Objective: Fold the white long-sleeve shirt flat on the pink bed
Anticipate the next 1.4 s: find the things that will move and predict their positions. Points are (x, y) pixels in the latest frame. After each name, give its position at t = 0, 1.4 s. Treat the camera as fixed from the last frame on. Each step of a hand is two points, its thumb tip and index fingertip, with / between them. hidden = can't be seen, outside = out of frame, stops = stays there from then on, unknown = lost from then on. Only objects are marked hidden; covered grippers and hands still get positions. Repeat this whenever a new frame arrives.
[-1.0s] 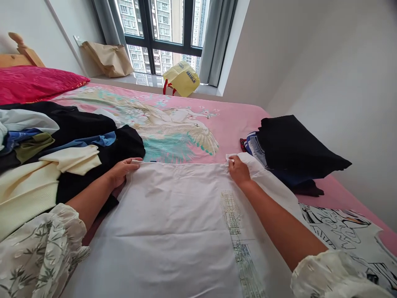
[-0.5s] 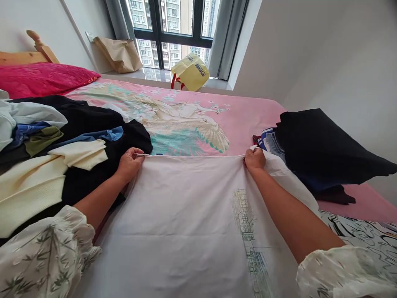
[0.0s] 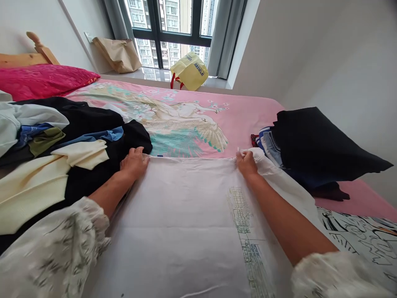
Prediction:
white shirt with printed graphic: (191, 219) (219, 250)
left hand: (151, 158)/(148, 152) (118, 276)/(117, 243)

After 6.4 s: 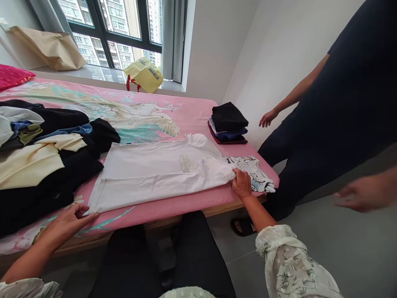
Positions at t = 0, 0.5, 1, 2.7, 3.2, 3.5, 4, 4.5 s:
white shirt with printed graphic: (164, 170) (163, 170) (165, 172) (166, 172) (168, 175) stops
left hand: (99, 212)/(89, 210) (98, 212)/(88, 210) (96, 215)/(88, 209) (97, 207)/(84, 211) (97, 213)/(83, 218) (96, 219)/(83, 226) (122, 212)/(129, 202) (132, 206)/(135, 193)
right hand: (236, 179)/(233, 170) (236, 182)/(234, 175) (240, 186)/(236, 177) (228, 181)/(232, 181) (232, 182)/(233, 185) (231, 184)/(234, 188) (217, 186)/(213, 182) (211, 184)/(210, 178)

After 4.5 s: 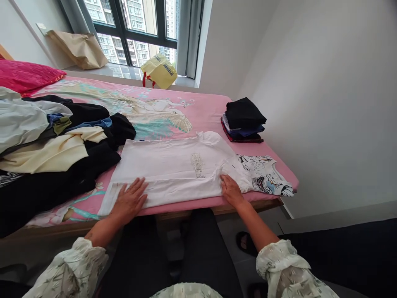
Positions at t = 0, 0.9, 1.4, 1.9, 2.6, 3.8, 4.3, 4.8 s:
white shirt with printed graphic: (177, 170) (179, 171) (176, 171) (167, 173) (169, 171) (180, 170) stops
left hand: (145, 196)/(148, 184) (132, 191)/(130, 179) (163, 191)/(167, 180) (215, 176)/(215, 166) (219, 187)/(222, 176) (118, 187)/(117, 189) (119, 186)/(113, 186) (110, 190)/(108, 189)
right hand: (222, 181)/(221, 175) (221, 182)/(224, 173) (221, 179)/(218, 172) (233, 169)/(235, 168) (237, 168)/(237, 169) (211, 171)/(214, 165) (214, 165)/(214, 161) (208, 173)/(209, 170)

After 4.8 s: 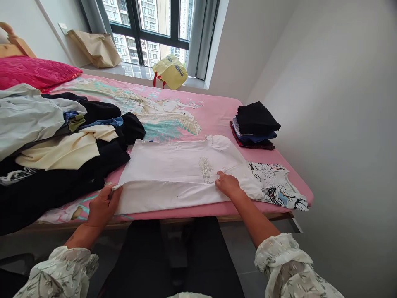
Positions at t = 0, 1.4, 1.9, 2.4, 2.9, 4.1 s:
white shirt with printed graphic: (188, 172) (185, 175) (180, 177) (180, 175) (186, 182) (186, 181)
left hand: (120, 190)/(118, 189) (148, 164)/(152, 159) (142, 146)/(146, 140) (140, 143)/(142, 143) (125, 176)/(132, 177) (122, 188)/(123, 189)
right hand: (218, 179)/(218, 175) (215, 160)/(212, 158) (212, 142)/(204, 136) (216, 143)/(216, 142) (229, 167)/(223, 167) (218, 180)/(217, 181)

